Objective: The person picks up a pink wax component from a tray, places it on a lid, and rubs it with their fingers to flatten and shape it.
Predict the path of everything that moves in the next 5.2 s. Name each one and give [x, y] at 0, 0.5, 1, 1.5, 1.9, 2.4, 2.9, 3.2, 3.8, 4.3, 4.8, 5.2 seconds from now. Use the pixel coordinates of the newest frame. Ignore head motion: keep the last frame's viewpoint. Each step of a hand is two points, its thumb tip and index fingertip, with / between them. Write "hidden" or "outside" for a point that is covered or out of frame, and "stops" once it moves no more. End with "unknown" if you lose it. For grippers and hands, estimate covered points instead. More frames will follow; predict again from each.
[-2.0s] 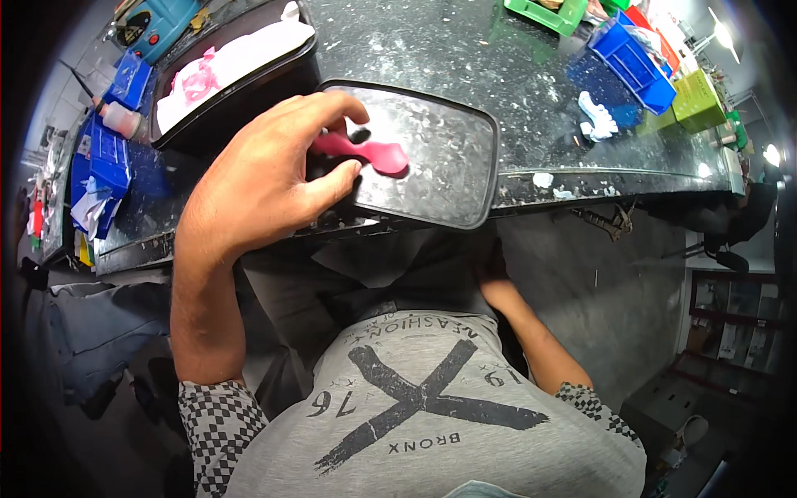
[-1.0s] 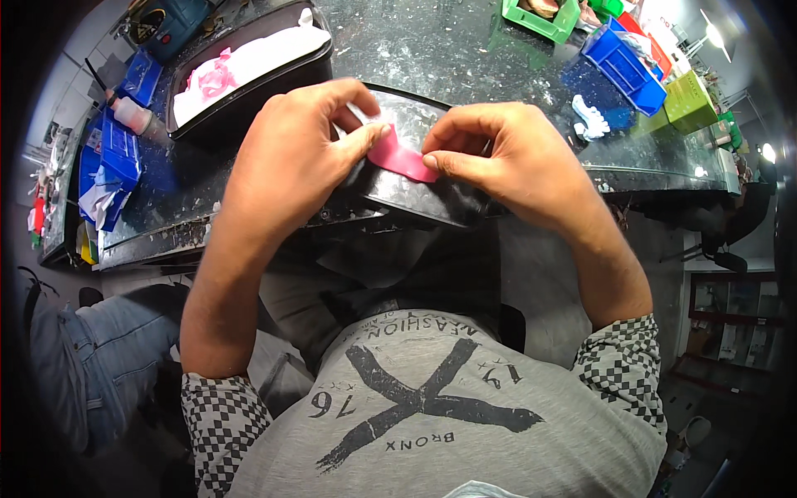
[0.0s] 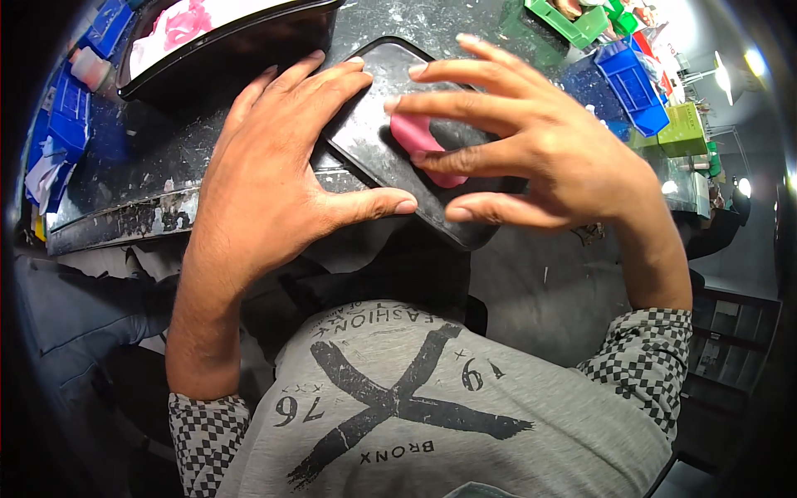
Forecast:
pink wax strip: [422, 149] [416, 145] [418, 140] [419, 144] [418, 142] [418, 138] [411, 134] [406, 136] [410, 130] [401, 135] stops
black rectangular lid: [421, 143] [416, 142] [417, 140] [418, 139] [420, 139] [414, 127] [411, 130] [405, 133] stops
right hand: [465, 214]/[433, 153] [459, 182]/[419, 141] [445, 193]/[410, 132] [444, 193]/[414, 126] [452, 204]/[416, 132] [430, 213]/[404, 105] [433, 189]/[411, 109] [425, 192]/[404, 103] [419, 190]/[380, 129] [424, 202]/[393, 133] [434, 231]/[397, 150] [425, 234]/[386, 142]

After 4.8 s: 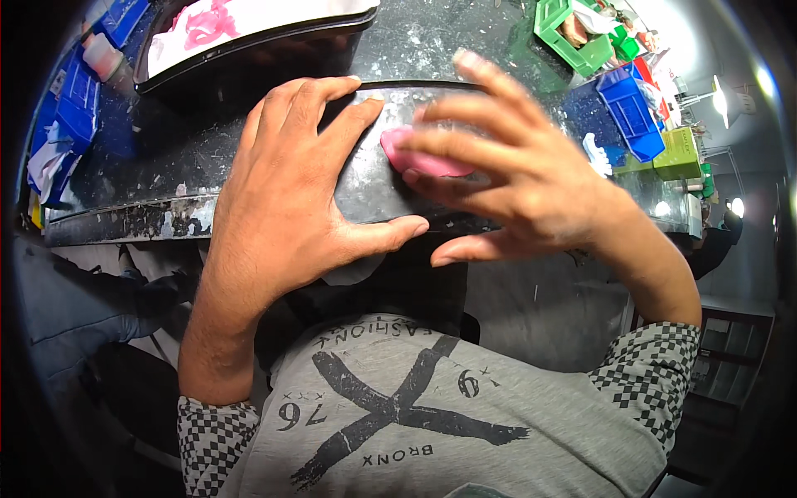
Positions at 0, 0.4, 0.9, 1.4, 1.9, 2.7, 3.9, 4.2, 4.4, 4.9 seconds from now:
pink wax strip: [427, 159] [421, 160] [424, 153] [438, 149] [453, 138] [446, 136] stops
black rectangular lid: [426, 154] [422, 154] [426, 152] [430, 154] [432, 142] [425, 138] stops
left hand: [386, 215]/[375, 103] [385, 212]/[374, 100] [391, 217]/[375, 99] [395, 240]/[380, 111] [402, 245]/[385, 117] [398, 213]/[384, 113] stops
right hand: [445, 251]/[417, 173] [436, 254]/[407, 164] [418, 237]/[398, 149] [420, 219]/[410, 149] [456, 213]/[437, 166] [455, 205]/[430, 145] [461, 188]/[443, 113] [452, 211]/[431, 122] [451, 225]/[428, 139] [454, 241]/[430, 162]

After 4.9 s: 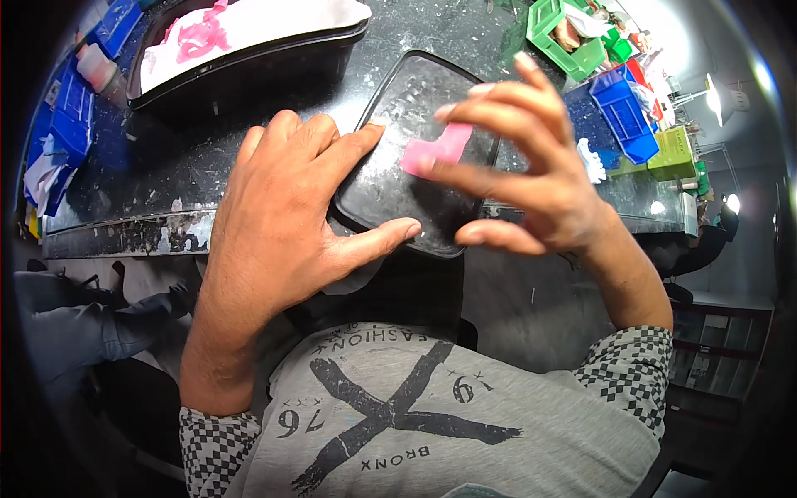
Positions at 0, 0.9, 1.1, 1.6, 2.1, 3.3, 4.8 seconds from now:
pink wax strip: [440, 151] [437, 153] [442, 150] [430, 174] [422, 178] stops
black rectangular lid: [420, 153] [417, 155] [421, 150] [422, 173] [412, 177] stops
left hand: [390, 228]/[376, 127] [390, 231]/[374, 129] [387, 224]/[374, 126] [431, 223]/[405, 106] [419, 230]/[399, 115] [418, 223]/[400, 111] [411, 228]/[412, 109]
right hand: [449, 253]/[425, 174] [462, 221]/[447, 125] [460, 200]/[454, 130] [474, 233]/[466, 151] [490, 200]/[475, 130] [484, 221]/[474, 161] [463, 244]/[448, 150]

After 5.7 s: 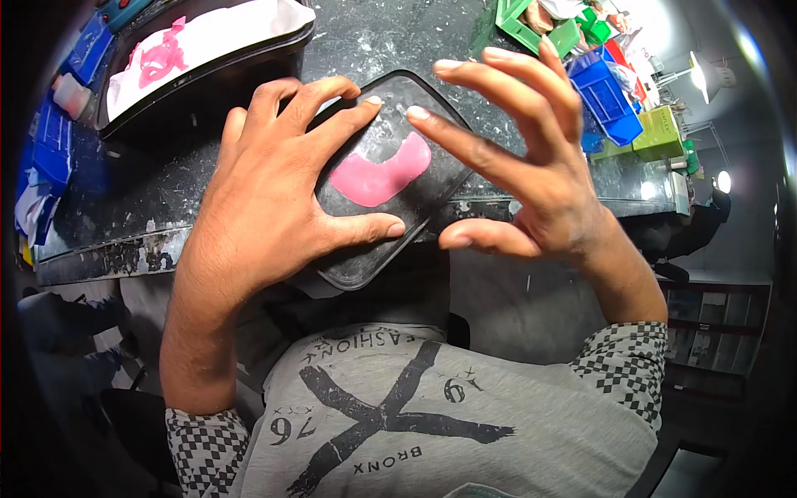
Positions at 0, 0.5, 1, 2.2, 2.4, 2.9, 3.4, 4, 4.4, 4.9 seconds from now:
right hand: [432, 256]/[423, 147] [429, 276]/[409, 153] [410, 279]/[384, 154] [400, 261]/[395, 136] [409, 253]/[395, 127] [396, 282]/[379, 157] [411, 303]/[388, 187] [424, 280]/[396, 188] [424, 282]/[387, 186] [417, 281]/[373, 187]

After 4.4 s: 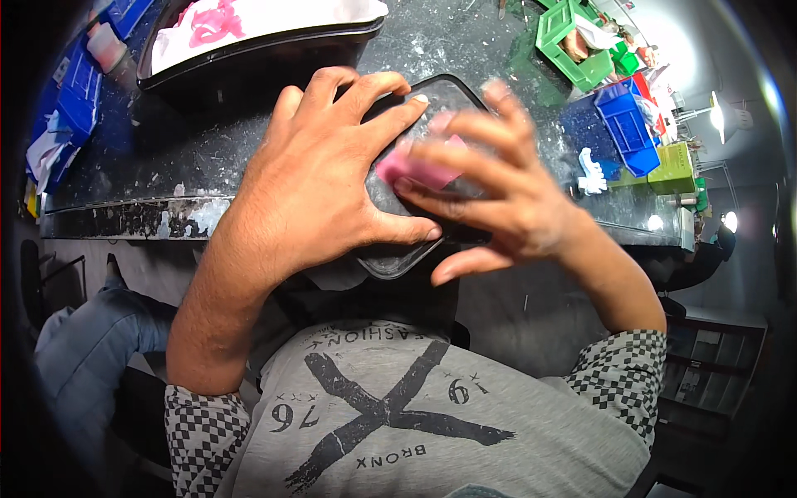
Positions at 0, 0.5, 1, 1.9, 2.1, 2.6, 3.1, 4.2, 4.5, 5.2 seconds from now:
pink wax strip: [423, 168] [423, 168] [421, 169] [423, 173] [414, 171] [421, 170] [419, 171] [417, 167] [419, 166] [463, 152]
black rectangular lid: [416, 174] [418, 174] [416, 173] [417, 173] [410, 172] [414, 172] [411, 171] [409, 169] [401, 168] [444, 166]
left hand: [406, 224]/[414, 105] [409, 222]/[416, 104] [404, 219]/[416, 101] [409, 217]/[411, 99] [407, 216]/[411, 99] [402, 213]/[409, 97] [398, 216]/[406, 100] [404, 193]/[399, 98] [369, 119]/[367, 86] [397, 202]/[388, 115]
right hand: [442, 278]/[415, 185] [435, 277]/[403, 184] [425, 285]/[394, 176] [421, 231]/[404, 146] [424, 223]/[402, 148] [418, 225]/[402, 165] [416, 219]/[402, 156] [493, 201]/[498, 140] [437, 269]/[423, 248] [492, 204]/[478, 143]

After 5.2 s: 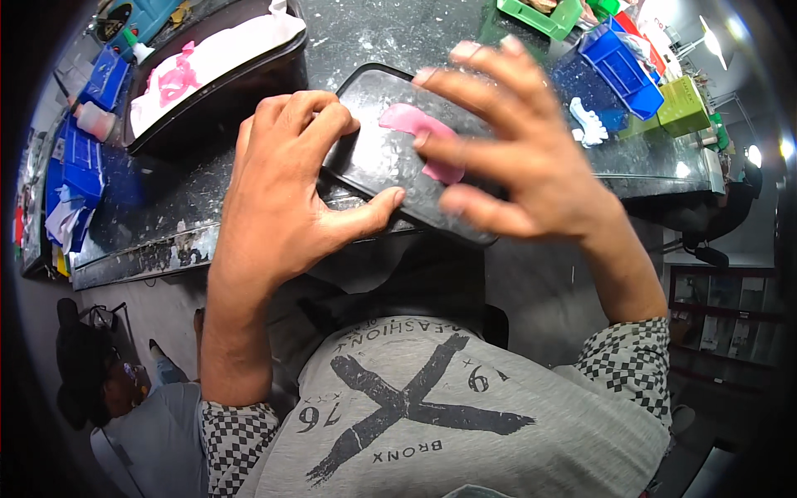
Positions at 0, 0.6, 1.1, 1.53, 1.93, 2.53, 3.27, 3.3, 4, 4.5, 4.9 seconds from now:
pink wax strip: [427, 133] [410, 153] [421, 158] [414, 157] [418, 154] [408, 163] [406, 171] [414, 165] [416, 164] [419, 163] [405, 162]
black rectangular lid: [418, 152] [407, 167] [407, 168] [409, 169] [410, 166] [401, 174] [396, 180] [402, 174] stops
left hand: [381, 196]/[352, 116] [390, 216]/[364, 93] [388, 221]/[361, 96] [400, 239]/[362, 94] [401, 233]/[362, 90] [391, 236]/[353, 97] [386, 229]/[347, 103] [387, 227]/[349, 100] [396, 226]/[355, 100] stops
right hand: [469, 179]/[441, 121] [478, 258]/[446, 161] [487, 270]/[458, 203] [469, 258]/[444, 201] [468, 256]/[437, 199] [453, 260]/[423, 191] [450, 247]/[418, 168] [449, 245]/[419, 170] [448, 193]/[412, 148] [443, 189]/[407, 142] [429, 177]/[395, 127]

